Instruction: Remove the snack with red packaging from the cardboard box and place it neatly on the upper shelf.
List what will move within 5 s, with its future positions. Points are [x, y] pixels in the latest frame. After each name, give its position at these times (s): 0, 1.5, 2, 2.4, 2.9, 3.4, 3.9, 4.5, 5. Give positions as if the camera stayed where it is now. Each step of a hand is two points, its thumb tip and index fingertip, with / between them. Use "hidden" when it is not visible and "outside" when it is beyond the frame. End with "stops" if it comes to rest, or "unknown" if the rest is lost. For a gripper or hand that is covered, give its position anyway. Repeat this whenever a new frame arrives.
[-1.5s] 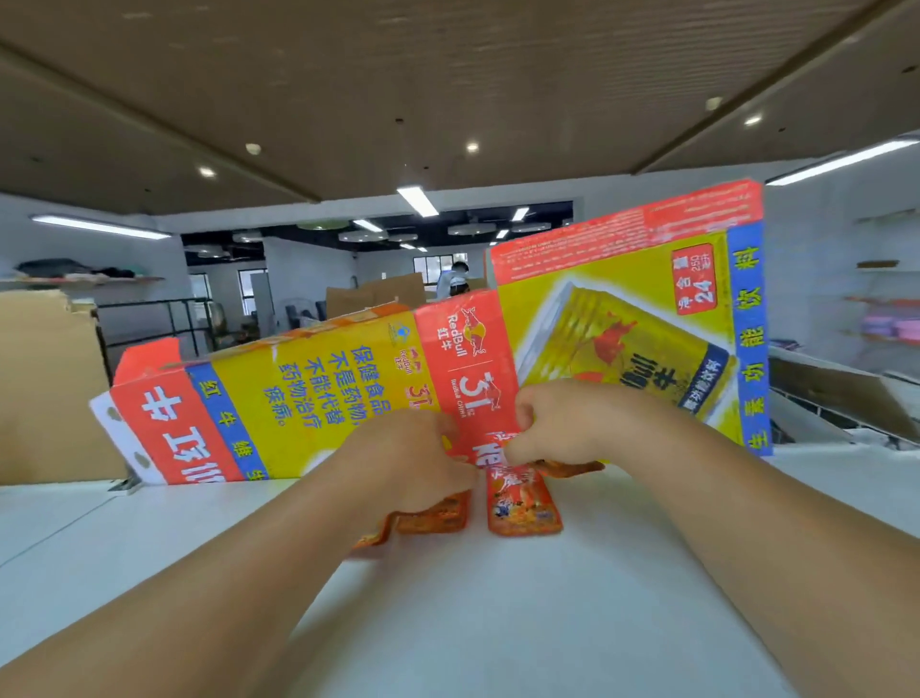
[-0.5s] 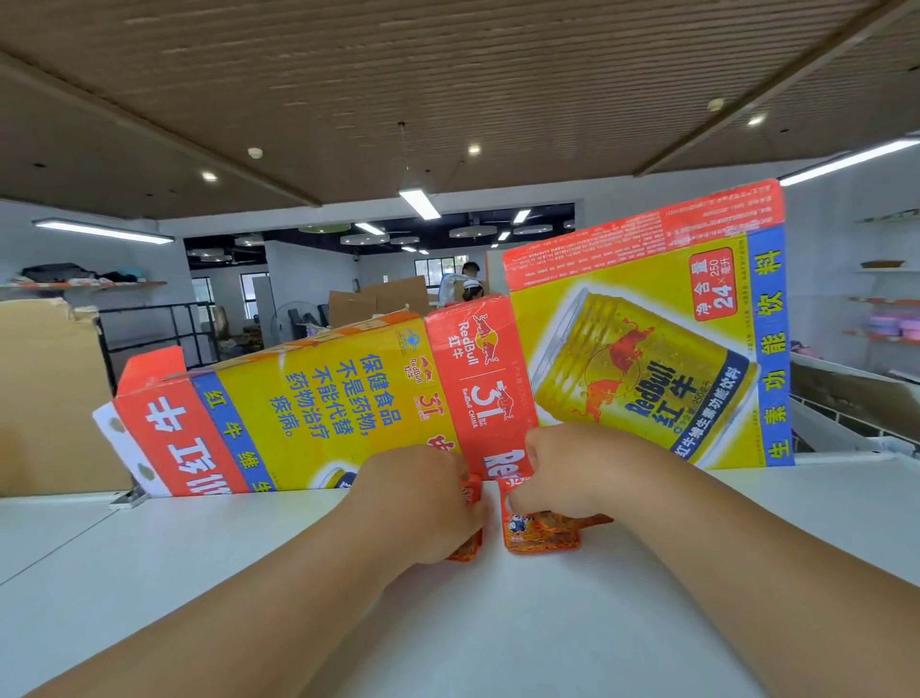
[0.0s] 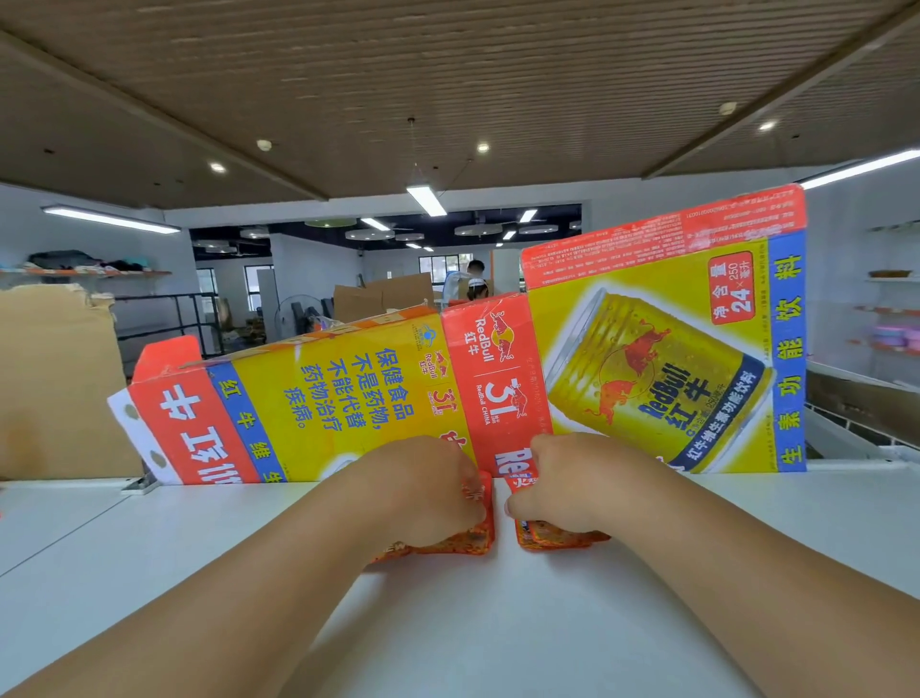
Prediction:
red snack packet: [395, 550] [376, 529] [368, 534] stops
left hand: [480, 498]/[477, 496] [458, 475]/[449, 453] [412, 521]/[400, 489] [408, 526]/[409, 482] [425, 499]/[405, 484] [416, 514]/[394, 503] [410, 508]/[397, 485] stops

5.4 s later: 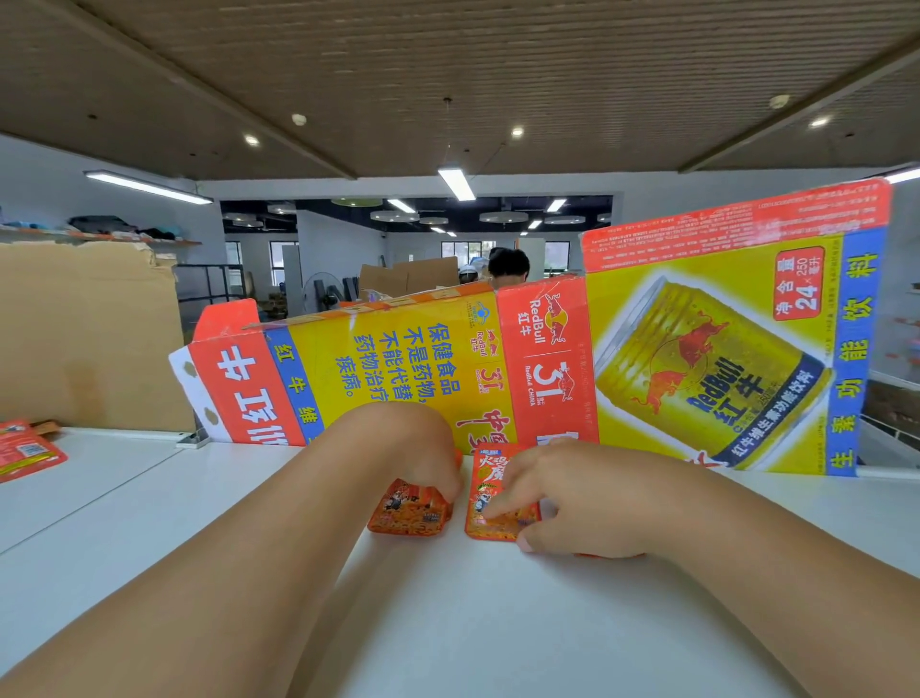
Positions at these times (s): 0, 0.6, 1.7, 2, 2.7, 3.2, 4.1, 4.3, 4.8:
left hand: [456, 487]/[448, 455] [460, 487]/[448, 456] [510, 530]/[509, 472] [514, 532]/[507, 470] [514, 529]/[506, 471] [529, 441]/[529, 392] unknown
right hand: [512, 533]/[473, 508] [510, 544]/[470, 518] [543, 456]/[529, 427] [574, 496]/[558, 457] [596, 522]/[568, 460] [540, 423]/[520, 373] outside outside outside

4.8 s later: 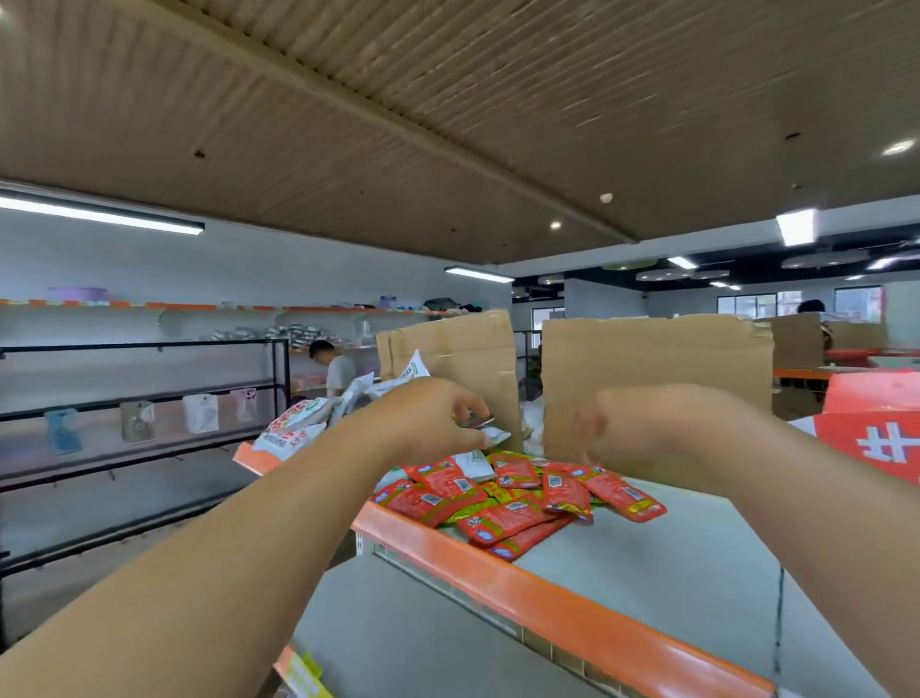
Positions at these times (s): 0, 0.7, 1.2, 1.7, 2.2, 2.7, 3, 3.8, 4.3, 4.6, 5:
red snack packet: [565, 492] [586, 494] [552, 473] [551, 486] [568, 479] [599, 412] [737, 440] outside outside outside outside
red snack packet: [621, 494] [623, 490] [634, 490] [619, 518] [639, 490] [679, 436] outside outside outside outside outside
left hand: [491, 435]/[490, 413] [569, 494]/[568, 494] [558, 417]/[557, 426] [554, 487]/[559, 480] [566, 490]/[574, 473] [597, 431]/[620, 408] [739, 465]/[770, 431] outside outside outside outside
right hand: [587, 455]/[574, 443] [637, 514]/[644, 513] [661, 483]/[669, 487] [590, 522]/[609, 498] [621, 495]/[632, 477] [661, 443]/[675, 425] outside outside outside outside outside

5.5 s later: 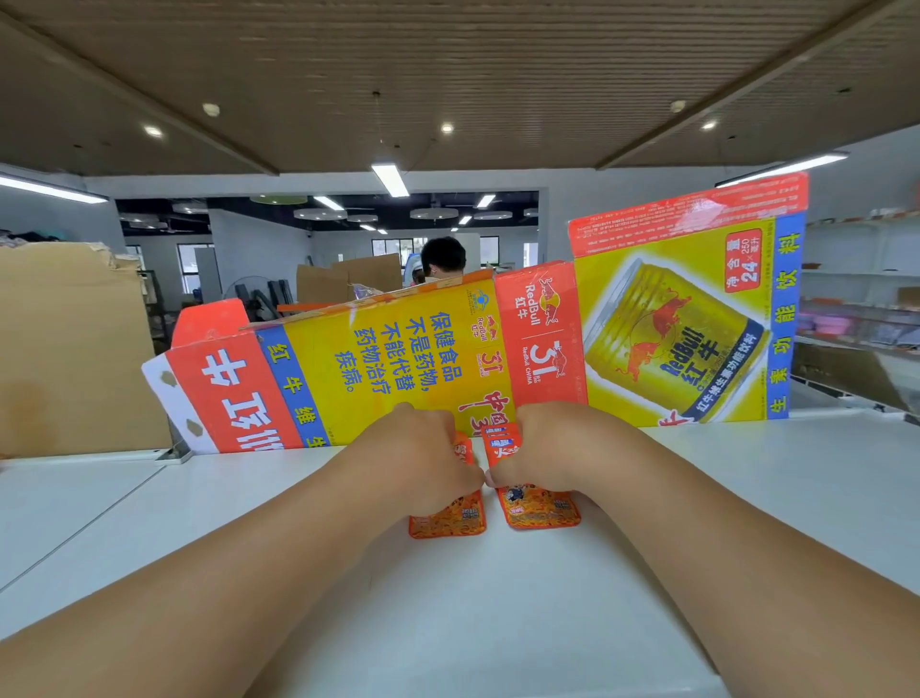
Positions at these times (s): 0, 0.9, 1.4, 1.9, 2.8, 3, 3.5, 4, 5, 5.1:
red snack packet: [447, 507] [448, 494] [448, 495] [449, 494] [477, 467] stops
left hand: [490, 459]/[461, 434] [478, 441]/[468, 413] [475, 448]/[467, 423] [476, 450]/[467, 422] [418, 368]/[421, 311] [231, 368]/[247, 306] outside outside outside outside
right hand: [479, 477]/[505, 452] [510, 431]/[541, 425] [496, 490]/[521, 452] [496, 487]/[520, 449] [424, 366]/[430, 335] [287, 368]/[297, 334] outside outside outside outside

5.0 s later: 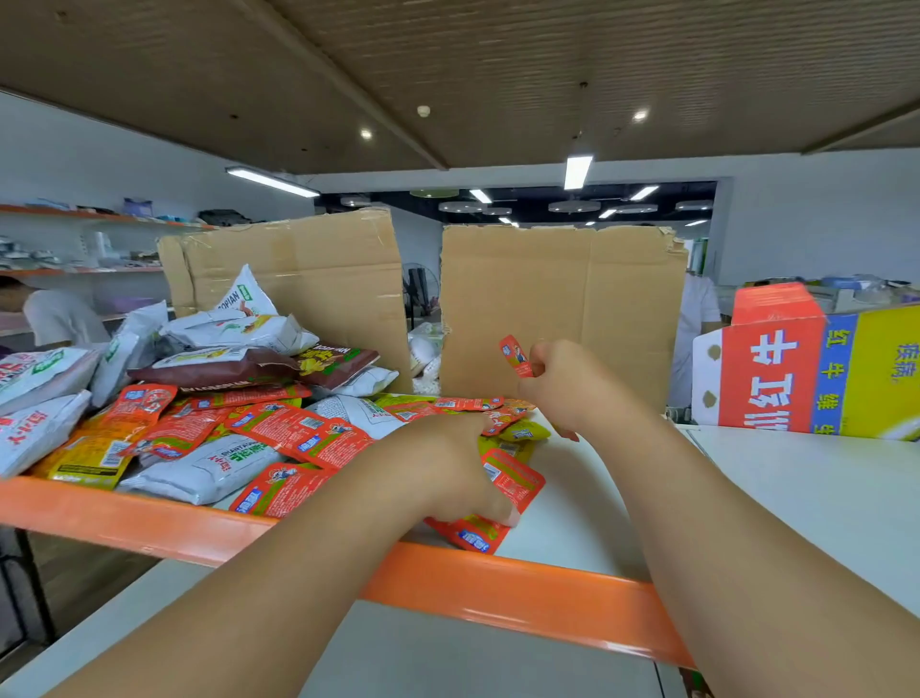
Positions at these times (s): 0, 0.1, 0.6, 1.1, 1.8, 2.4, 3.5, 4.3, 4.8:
red snack packet: [529, 374] [526, 375] [513, 431] [512, 450] [514, 430] [531, 393] outside outside outside
red snack packet: [493, 499] [496, 494] [430, 486] [455, 510] [469, 523] [519, 512] [874, 405] outside outside
left hand: [521, 520]/[499, 418] [515, 513]/[502, 422] [374, 437]/[409, 455] [479, 483]/[455, 445] [493, 490]/[466, 486] [535, 528]/[526, 484] [895, 456]/[883, 389] outside outside
right hand: [535, 381]/[539, 386] [533, 385]/[539, 387] [475, 428]/[510, 417] [493, 478]/[502, 448] [495, 441]/[508, 417] [526, 412]/[541, 397] outside outside outside

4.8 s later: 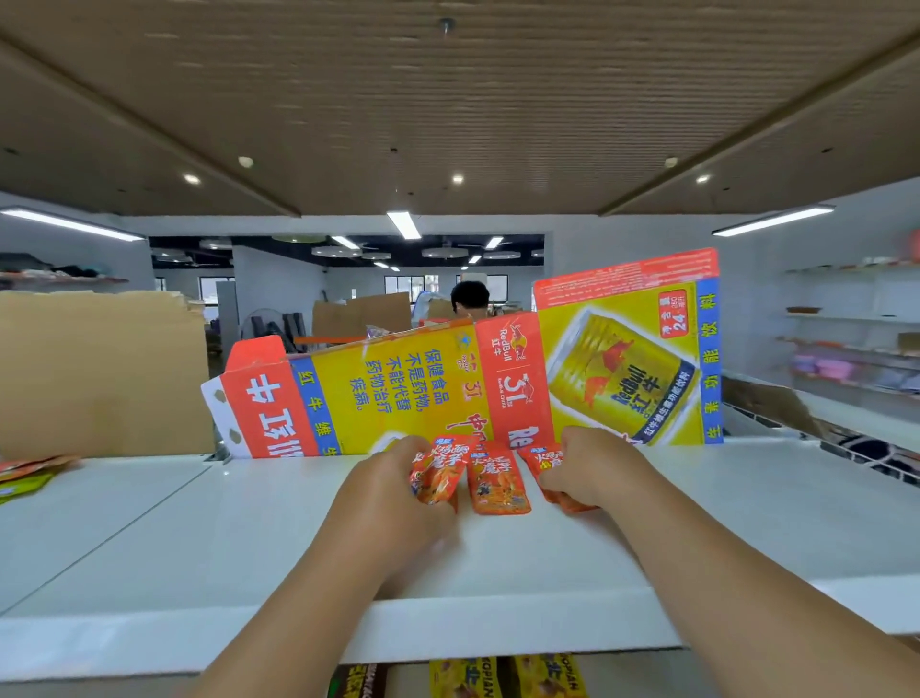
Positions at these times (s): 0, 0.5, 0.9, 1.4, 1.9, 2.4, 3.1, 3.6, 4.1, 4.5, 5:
red snack packet: [555, 474] [552, 474] [555, 477] [555, 476] [559, 479] [555, 478] [558, 478] [557, 481] [569, 511] hidden hidden
red snack packet: [438, 471] [440, 471] [436, 477] [430, 480] [431, 486] [432, 485] [431, 485] [432, 486] stops
left hand: [450, 497]/[436, 439] [455, 497]/[436, 437] [448, 505]/[426, 446] [444, 496]/[417, 457] [449, 499]/[418, 480] [449, 494]/[415, 495] [448, 494]/[412, 504] [448, 473]/[409, 451] [467, 458]/[439, 402] [363, 448]/[345, 389] [82, 442]/[83, 394]
right hand: [541, 472]/[559, 470] [537, 475]/[556, 463] [533, 461]/[558, 452] [533, 460]/[552, 452] [535, 461]/[559, 465] [530, 467]/[549, 463] [533, 472]/[563, 467] [522, 473]/[549, 464] [482, 454]/[489, 394] [378, 447]/[393, 384] [100, 444]/[131, 397]

